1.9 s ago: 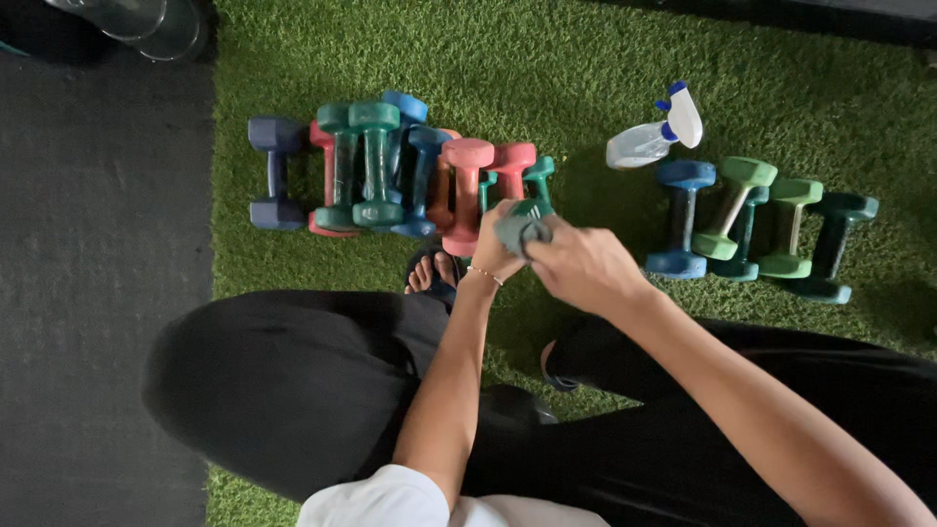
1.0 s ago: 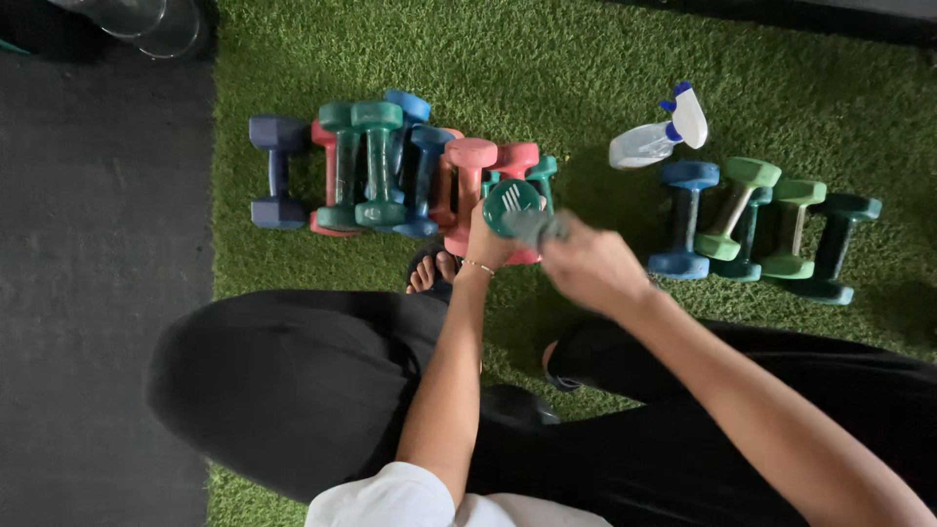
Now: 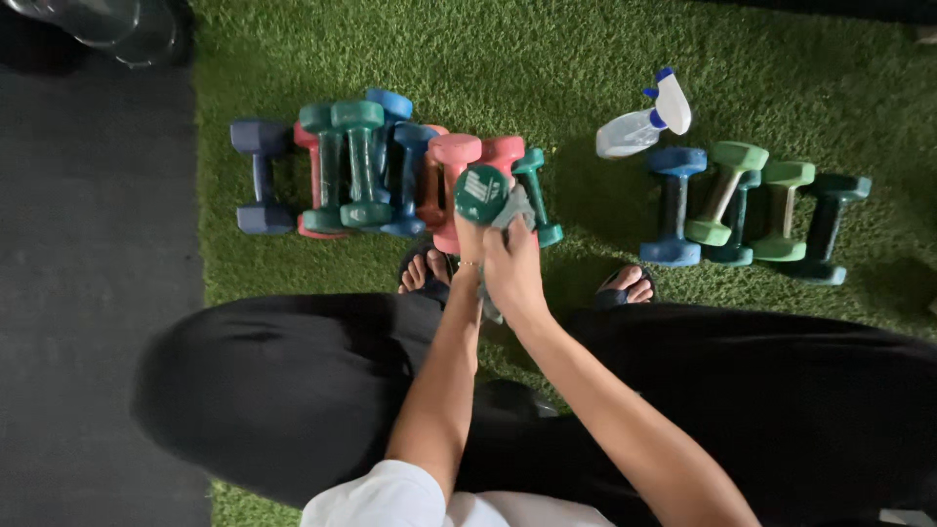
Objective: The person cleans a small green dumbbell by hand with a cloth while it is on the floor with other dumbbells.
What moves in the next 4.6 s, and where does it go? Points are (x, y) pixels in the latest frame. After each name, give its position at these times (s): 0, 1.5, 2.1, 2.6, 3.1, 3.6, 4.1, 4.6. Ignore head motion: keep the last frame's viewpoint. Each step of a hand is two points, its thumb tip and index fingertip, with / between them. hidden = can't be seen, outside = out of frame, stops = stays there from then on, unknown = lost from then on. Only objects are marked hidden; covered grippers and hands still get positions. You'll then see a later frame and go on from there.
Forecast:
small dark green dumbbell: (480, 196) (471, 196) (504, 217) (525, 228) (519, 214) (533, 216) (493, 192) (487, 201)
grey-green cleaning cloth: (509, 227) (563, 202) (525, 193) (530, 205) (539, 221) (543, 215) (524, 211) (520, 232)
left hand: (504, 203)/(492, 204) (503, 194)/(498, 196) (522, 218)/(513, 218) (545, 230)/(532, 224) (556, 227)/(552, 210) (564, 226)/(559, 209) (518, 193)/(515, 188) (521, 194)/(512, 203)
right hand: (491, 243)/(489, 240) (543, 240)/(568, 234) (531, 225)/(542, 224) (558, 219)/(561, 216) (572, 237)/(571, 232) (575, 230)/(585, 227) (535, 233)/(549, 235) (510, 235)/(511, 246)

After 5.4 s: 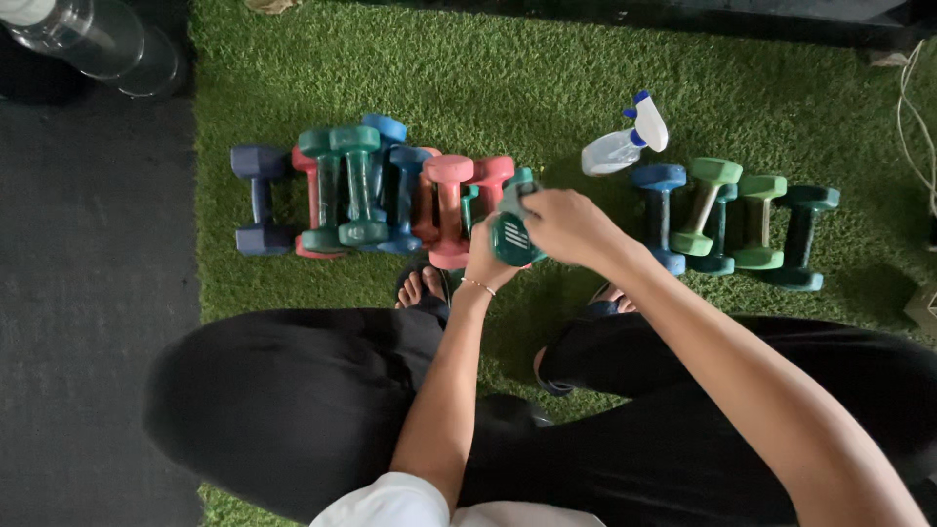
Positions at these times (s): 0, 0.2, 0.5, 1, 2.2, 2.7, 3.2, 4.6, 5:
small dark green dumbbell: (512, 240) (522, 236) (518, 235) (505, 226) (484, 222) (449, 242) (454, 233) (454, 242) (463, 237)
grey-green cleaning cloth: (518, 199) (527, 188) (519, 206) (508, 261) (529, 207) (473, 241) (448, 248) (437, 265) (458, 245)
left hand: (527, 233)/(509, 240) (535, 235)/(522, 235) (526, 235)/(525, 232) (535, 234)/(525, 229) (523, 247)/(481, 176) (447, 229)/(420, 250) (431, 217)/(409, 248) (405, 237)/(403, 253) (424, 228)/(414, 232)
right hand: (531, 210)/(532, 229) (539, 209)/(529, 214) (540, 227)/(528, 234) (531, 266)/(528, 266) (522, 241)/(532, 239) (472, 272)/(476, 269) (449, 284)/(450, 275) (446, 290)/(453, 284) (458, 278)/(463, 271)

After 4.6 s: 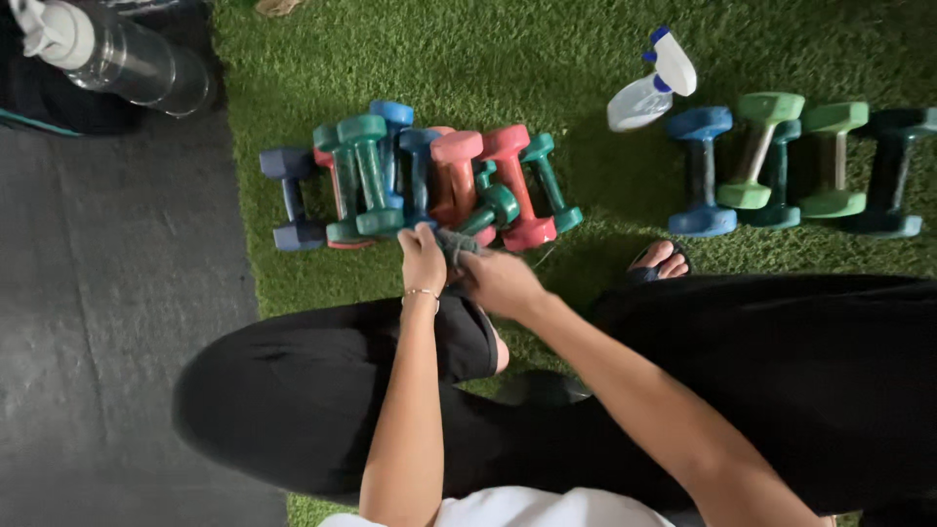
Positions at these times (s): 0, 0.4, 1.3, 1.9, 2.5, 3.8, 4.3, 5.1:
small dark green dumbbell: (474, 222) (479, 216) (478, 219) (488, 221) (484, 199) (521, 210) (511, 214) (515, 205)
grey-green cleaning cloth: (455, 247) (476, 225) (498, 220) (499, 279) (526, 208) (516, 223) (527, 202) (515, 182)
left hand: (424, 223)/(426, 238) (438, 212)/(429, 217) (442, 200)/(448, 198) (475, 222)/(474, 237) (511, 203)/(495, 194) (522, 215)/(516, 204) (519, 217)/(512, 205) (524, 208)/(515, 199)
right hand: (466, 272)/(474, 265) (478, 259)/(483, 252) (495, 252)/(499, 246) (484, 219)/(481, 240) (507, 224)/(511, 210) (521, 246)/(539, 244) (535, 225)/(553, 225) (536, 211)/(542, 205)

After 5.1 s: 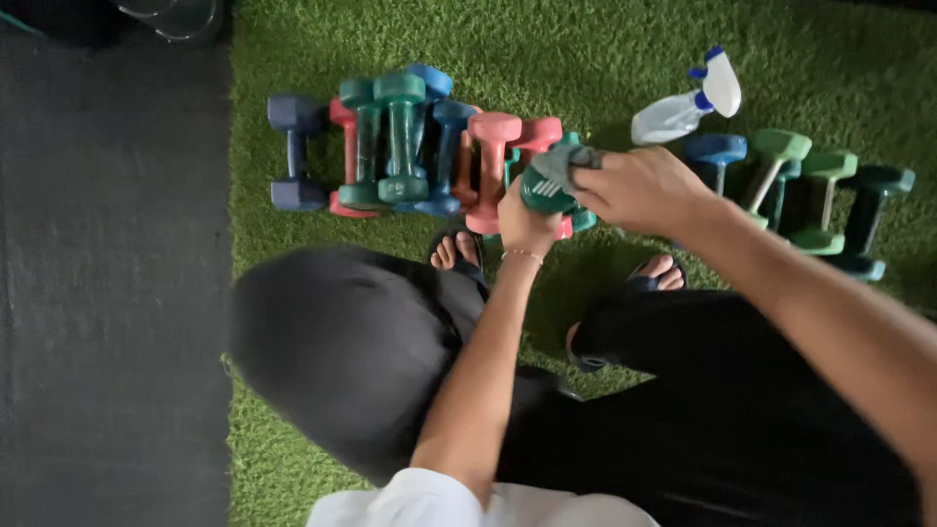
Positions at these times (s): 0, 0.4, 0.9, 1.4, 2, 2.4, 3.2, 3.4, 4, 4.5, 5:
small dark green dumbbell: (545, 192) (543, 188) (555, 205) (566, 202) (552, 200) (547, 203) (571, 170) (565, 168) (544, 166) (546, 179) (551, 180)
grey-green cleaning cloth: (564, 164) (546, 184) (562, 168) (584, 186) (580, 181) (577, 175) (618, 165) (619, 166) (596, 156) (573, 161) (566, 173)
left hand: (553, 196)/(545, 186) (566, 179)/(552, 163) (567, 200)/(565, 201) (600, 201)/(590, 197) (580, 206)/(568, 207) (585, 208)/(565, 201) (612, 170)/(598, 182) (583, 168)/(576, 169) (562, 178)/(552, 172) (562, 183)/(549, 173) (565, 181)/(555, 178)
right hand: (579, 197)/(587, 191) (583, 200)/(594, 215) (581, 198)/(566, 191) (611, 193)/(591, 197) (605, 183)/(598, 197) (612, 194)/(612, 202) (626, 144)/(623, 171) (610, 167)/(629, 190) (594, 191)/(599, 197) (569, 197)/(588, 193) (580, 193)/(594, 195)

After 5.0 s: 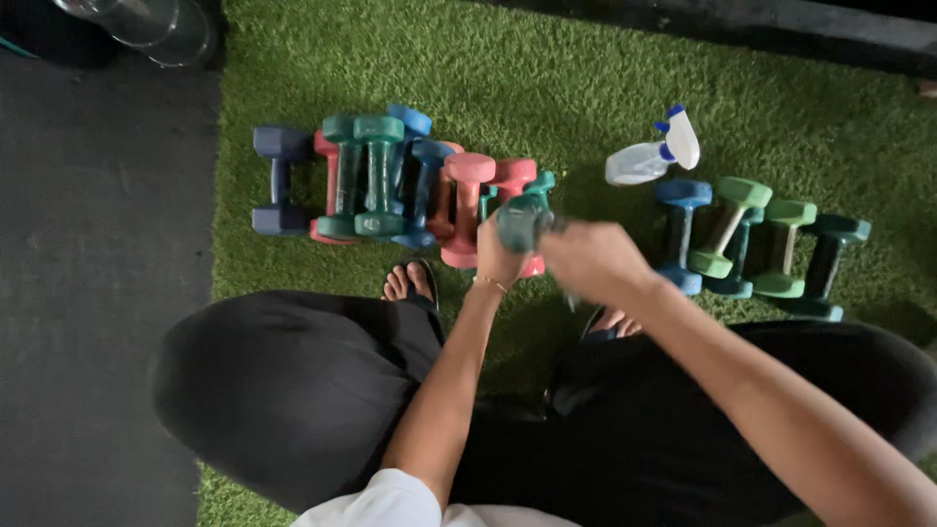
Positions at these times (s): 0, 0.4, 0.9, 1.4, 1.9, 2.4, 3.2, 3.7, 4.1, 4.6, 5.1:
small dark green dumbbell: (518, 227) (514, 223) (519, 228) (499, 232) (489, 225) (496, 229) (520, 232) (490, 201) (470, 209) (466, 230) (468, 232)
grey-green cleaning cloth: (529, 225) (542, 204) (529, 230) (538, 217) (522, 223) (518, 251) (536, 203) (556, 205) (507, 233) (471, 234) (477, 236)
left hand: (531, 228)/(522, 225) (532, 232)/(515, 221) (535, 232)/(521, 225) (520, 231)/(520, 230) (508, 224)/(502, 220) (517, 200)/(512, 215) (532, 225)/(519, 221) (532, 221)/(481, 168) (490, 192)/(449, 174) (447, 208)/(423, 212) (450, 217)/(431, 246)
right hand: (542, 245)/(555, 247) (541, 234)/(555, 234) (540, 249)/(561, 256) (544, 251)/(553, 252) (534, 253)/(551, 250) (534, 270)/(538, 265) (543, 242)/(551, 236) (552, 241)/(565, 242) (487, 253)/(490, 247) (457, 270)/(463, 262) (463, 284)/(473, 261)

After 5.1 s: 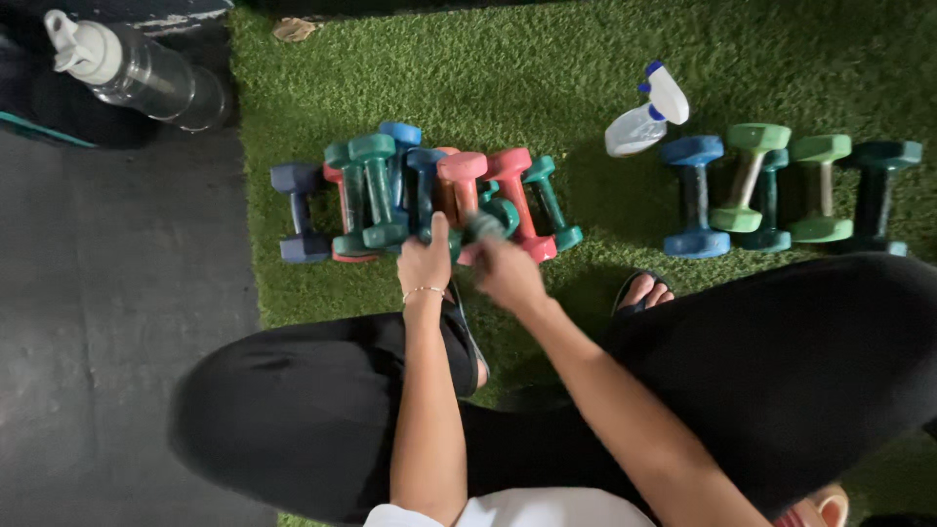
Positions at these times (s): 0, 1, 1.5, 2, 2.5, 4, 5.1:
small dark green dumbbell: (468, 227) (467, 227) (465, 224) (467, 233) (513, 215) (514, 208) (492, 206)
grey-green cleaning cloth: (485, 230) (488, 230) (473, 225) (491, 219) (522, 228) (499, 233) (561, 248)
left hand: (446, 215)/(438, 246) (470, 233)/(451, 240) (437, 205)/(433, 210) (416, 202)/(436, 210) (452, 171)/(474, 163) (545, 225)/(527, 228) (518, 193)/(478, 179)
right hand: (478, 278)/(485, 255) (484, 269)/(485, 250) (467, 247)/(472, 241) (490, 252)/(491, 244) (534, 195)/(529, 194) (501, 249)/(525, 255) (566, 203)/(555, 198)

